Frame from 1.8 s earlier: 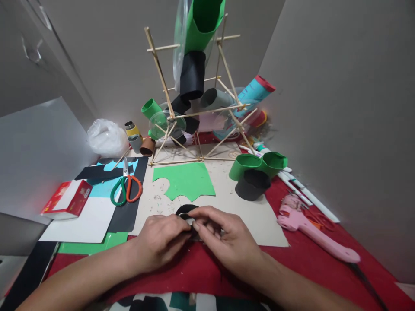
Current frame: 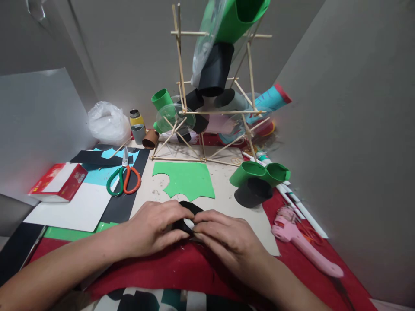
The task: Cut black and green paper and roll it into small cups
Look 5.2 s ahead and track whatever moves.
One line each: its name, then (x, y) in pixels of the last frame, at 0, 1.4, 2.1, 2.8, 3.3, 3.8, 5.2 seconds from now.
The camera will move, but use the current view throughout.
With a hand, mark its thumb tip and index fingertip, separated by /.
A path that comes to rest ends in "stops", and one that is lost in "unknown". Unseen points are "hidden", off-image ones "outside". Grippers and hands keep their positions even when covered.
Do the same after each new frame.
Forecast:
black paper tube: (189, 218) (185, 237) (185, 236) (187, 238) (192, 222) (191, 222) (186, 237)
left hand: (188, 234)/(193, 224) (181, 241)/(190, 234) (185, 237)/(184, 242) (184, 244)/(188, 236) (185, 237)/(198, 231) (186, 234)/(189, 228) (183, 245)/(178, 242)
right hand: (200, 231)/(190, 237) (193, 240)/(188, 243) (197, 235)/(197, 243) (193, 239)/(191, 240) (193, 235)/(189, 236) (196, 232)/(192, 233) (193, 238)/(186, 238)

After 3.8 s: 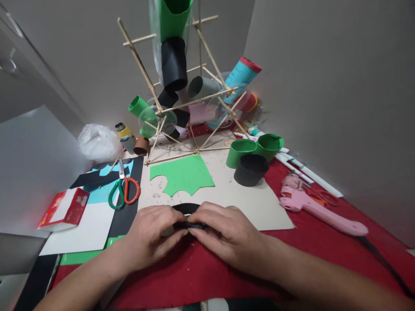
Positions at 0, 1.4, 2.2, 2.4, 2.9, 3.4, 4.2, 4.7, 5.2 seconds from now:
black paper tube: (187, 218) (183, 234) (185, 251) (185, 246) (183, 244) (181, 255) (181, 254) (181, 278) (179, 267)
left hand: (185, 231)/(186, 225) (181, 243)/(178, 241) (184, 254)/(184, 236) (183, 249)/(181, 239) (185, 246)/(186, 249) (184, 251)/(183, 240) (181, 250)/(184, 240) (177, 280)/(170, 261) (180, 265)/(183, 243)
right hand: (192, 227)/(189, 229) (190, 234)/(185, 236) (189, 244)/(189, 252) (192, 240)/(193, 250) (190, 239)/(190, 249) (191, 243)/(191, 250) (190, 241)/(196, 253) (192, 254)/(198, 266) (193, 253)/(198, 262)

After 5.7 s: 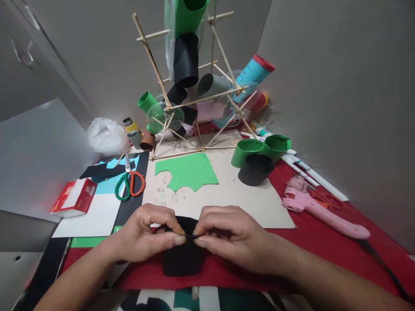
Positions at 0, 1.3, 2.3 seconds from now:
black paper tube: (184, 250) (187, 251) (184, 265)
left hand: (185, 241)/(184, 245) (189, 244)/(185, 245) (192, 251)/(188, 260)
right hand: (195, 241)/(196, 244) (195, 241)/(197, 249) (194, 254)/(198, 264)

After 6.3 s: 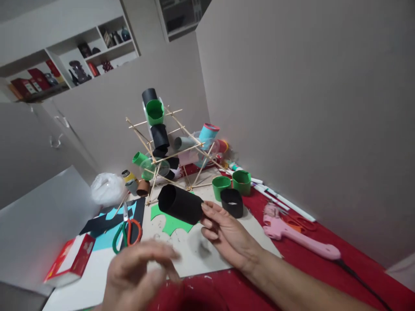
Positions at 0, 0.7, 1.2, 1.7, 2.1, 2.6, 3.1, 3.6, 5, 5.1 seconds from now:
black paper tube: (181, 204) (180, 227) (175, 224) (177, 228) (178, 229) (173, 221) (174, 223) (173, 224) (173, 221) (175, 221)
right hand: (202, 207)/(204, 207) (194, 217)/(198, 221) (190, 222)/(195, 227) (189, 220)/(196, 230) (190, 218)/(194, 228) (187, 224)/(188, 228) (186, 226)/(187, 233) (184, 227)/(189, 242) (184, 227)/(188, 238) (185, 225)/(190, 238)

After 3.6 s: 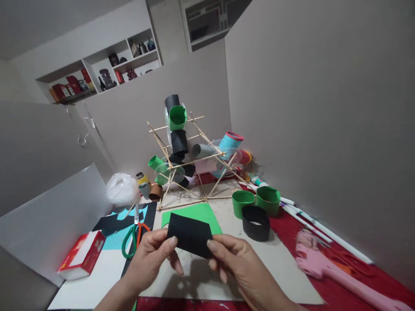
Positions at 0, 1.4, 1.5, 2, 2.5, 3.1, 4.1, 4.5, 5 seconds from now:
black paper tube: (190, 235) (190, 231) (192, 232) (192, 235) (187, 232) (197, 285) (192, 273) (194, 276) (195, 275)
left hand: (179, 237)/(187, 245) (178, 235)/(180, 244) (179, 237)/(181, 245) (178, 236)/(184, 239) (174, 233)/(177, 245) (190, 288)/(193, 289) (194, 298)/(203, 297) (197, 302)/(206, 299) (194, 296)/(206, 299)
right hand: (203, 241)/(206, 257) (203, 240)/(205, 253) (205, 239)/(208, 254) (204, 240)/(210, 257) (208, 239)/(208, 255) (201, 273)/(203, 284) (206, 278)/(200, 286) (206, 283)/(199, 291) (205, 294)/(203, 301)

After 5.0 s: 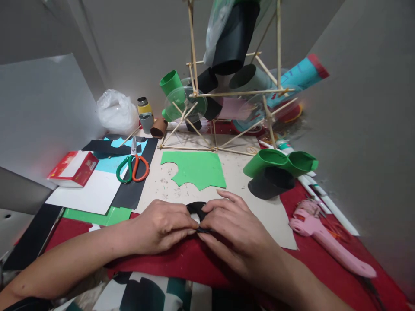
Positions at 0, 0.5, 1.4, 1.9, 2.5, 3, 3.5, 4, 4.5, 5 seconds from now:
black paper tube: (196, 213) (197, 213) (190, 239) (190, 249) (188, 258) (189, 247) (186, 258) (185, 254) (185, 261) (183, 266)
left hand: (194, 231)/(203, 233) (193, 230)/(201, 226) (194, 242)/(199, 235) (197, 245)/(200, 250) (192, 244)/(197, 231) (194, 241)/(194, 245) (186, 244)/(192, 228) (191, 250)/(193, 237) (194, 251)/(192, 251) (192, 250)/(196, 237)
right hand: (205, 230)/(202, 236) (209, 229)/(205, 236) (207, 238)/(211, 247) (204, 241)/(206, 249) (202, 246)/(208, 251) (202, 239)/(205, 252) (210, 241)/(215, 257) (201, 245)/(207, 257) (200, 247)/(202, 257) (200, 252)/(208, 260)

